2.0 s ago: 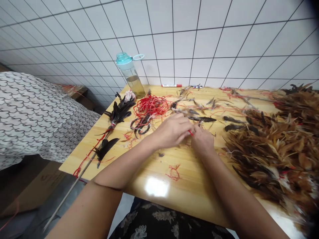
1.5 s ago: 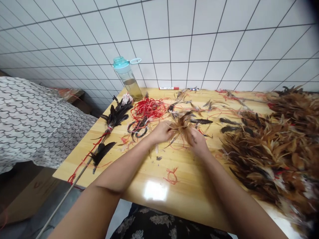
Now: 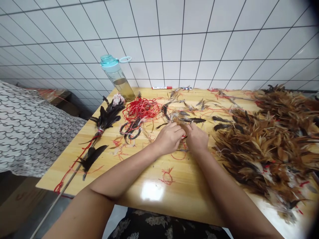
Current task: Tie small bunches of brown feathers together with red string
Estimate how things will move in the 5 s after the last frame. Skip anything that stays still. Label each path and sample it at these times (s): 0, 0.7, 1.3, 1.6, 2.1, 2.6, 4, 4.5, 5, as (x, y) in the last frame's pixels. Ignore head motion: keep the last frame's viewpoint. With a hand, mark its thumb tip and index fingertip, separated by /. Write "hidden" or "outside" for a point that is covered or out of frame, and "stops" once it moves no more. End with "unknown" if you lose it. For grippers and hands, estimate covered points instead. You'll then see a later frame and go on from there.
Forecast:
bunch of brown feathers: (182, 124) (189, 116) (190, 116) (188, 116) (190, 115) hidden (184, 110) (181, 108) (178, 109)
piece of red string: (181, 146) (175, 136) (174, 137) (171, 140) (179, 138) (181, 133) (174, 124) (170, 128) hidden
left hand: (181, 136)/(183, 138) (180, 129)/(177, 130) (172, 125)/(175, 118) (182, 125)/(182, 123) (181, 126)/(180, 129) (179, 130)/(179, 135) (177, 116)/(178, 117) (175, 113)/(176, 115) (172, 116)/(173, 118)
right hand: (187, 130)/(185, 130) (185, 129)/(189, 133) (184, 129)/(188, 132) (183, 130)/(188, 134) (184, 128)/(189, 132) (181, 136)/(179, 138) (181, 124)/(185, 127) (176, 123)/(178, 121) (171, 122)/(175, 123)

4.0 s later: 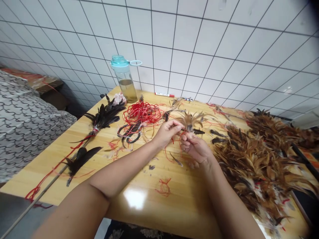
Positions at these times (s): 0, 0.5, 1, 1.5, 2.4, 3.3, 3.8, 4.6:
bunch of brown feathers: (189, 121) (187, 120) (183, 120) (182, 121) (183, 121) (181, 122) (183, 123) (181, 130)
left hand: (183, 127)/(182, 127) (182, 124)/(181, 125) (176, 125)/(176, 128) (171, 130)/(176, 130) (178, 134)/(180, 130) (177, 128)/(177, 129) (175, 131)/(178, 130) (171, 128)/(175, 130)
right hand: (185, 134)/(188, 138) (181, 133)/(182, 132) (175, 131)/(178, 133) (177, 134)/(179, 137) (175, 133)/(177, 133) (174, 132)/(177, 134) (172, 131)/(175, 134) (167, 136)/(168, 139)

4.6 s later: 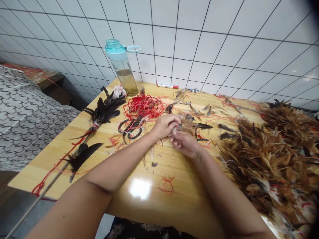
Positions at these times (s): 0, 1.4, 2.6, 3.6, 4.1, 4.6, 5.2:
bunch of brown feathers: (186, 125) (184, 122) (186, 122) (186, 122) (184, 122) (182, 121) (194, 116)
piece of red string: hidden (173, 133) (173, 140) (172, 140) (172, 140) (171, 135) (182, 131)
left hand: (175, 123)/(179, 125) (176, 124)/(180, 125) (183, 125)/(179, 127) (181, 122)/(175, 123) (180, 120)/(174, 121) (177, 117)/(172, 118) (183, 125)/(182, 124)
right hand: (171, 131)/(171, 135) (186, 129)/(184, 131) (186, 136)/(184, 137) (186, 134)/(186, 141) (189, 138)/(186, 141) (187, 127)/(184, 134) (189, 128)/(188, 128)

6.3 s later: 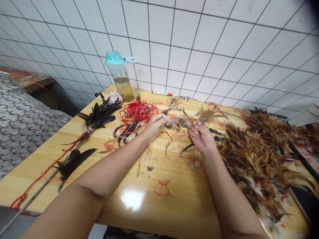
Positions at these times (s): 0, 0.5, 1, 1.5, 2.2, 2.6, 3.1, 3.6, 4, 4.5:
bunch of brown feathers: (205, 117) (224, 112) (311, 138) (279, 170) hidden hidden hidden hidden hidden hidden
left hand: (168, 120)/(167, 122) (158, 114)/(160, 111) (158, 118)/(162, 116) (159, 121)/(163, 121) (164, 124)/(169, 123) (174, 131)/(178, 132) (193, 183)/(202, 172) (183, 140)/(183, 143) (188, 151)/(188, 152) (171, 119)/(172, 119)
right hand: (197, 123)/(199, 126) (212, 119)/(214, 123) (276, 150)/(276, 152) (276, 182)/(277, 187) (200, 149)/(201, 144) (181, 123)/(180, 121) (202, 94)/(207, 96) (232, 113)/(238, 114) (244, 110)/(248, 110) (218, 130)/(218, 134)

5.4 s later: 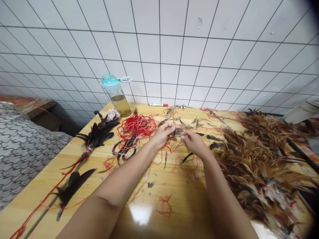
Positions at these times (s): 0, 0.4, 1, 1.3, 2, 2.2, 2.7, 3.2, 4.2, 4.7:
small tuft of pale brown feathers: (177, 132) (179, 135) (181, 135) (181, 135) (178, 132) (180, 130) (181, 130) (181, 130) (190, 126) (187, 126)
left hand: (177, 128)/(173, 129) (181, 133)/(178, 133) (179, 134)/(179, 134) (179, 139)/(180, 139) (179, 129)/(175, 131) (181, 131)/(177, 133) (180, 130)/(179, 132) (179, 131)/(178, 132) (176, 138)/(178, 139) (176, 131)/(175, 132)
right hand: (182, 137)/(181, 138) (178, 136)/(180, 141) (181, 139)/(181, 141) (183, 138)/(183, 139) (181, 134)/(180, 134) (178, 135)/(177, 135) (180, 133)/(181, 136) (177, 136)/(179, 139) (187, 129)/(188, 131) (184, 131)/(185, 133)

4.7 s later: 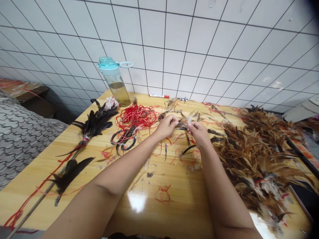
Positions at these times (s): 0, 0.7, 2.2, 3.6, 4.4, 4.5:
small tuft of pale brown feathers: (190, 119) (184, 122) (186, 122) (182, 122) (185, 122) (185, 122)
left hand: (178, 123)/(177, 124) (183, 123)/(178, 124) (165, 130)/(169, 130) (173, 118)/(172, 116) (179, 126)/(179, 120) (179, 127)/(180, 121)
right hand: (187, 124)/(187, 126) (180, 126)/(181, 130) (182, 126)/(182, 129) (178, 128)/(178, 131) (179, 125)/(179, 129) (180, 125)/(180, 129)

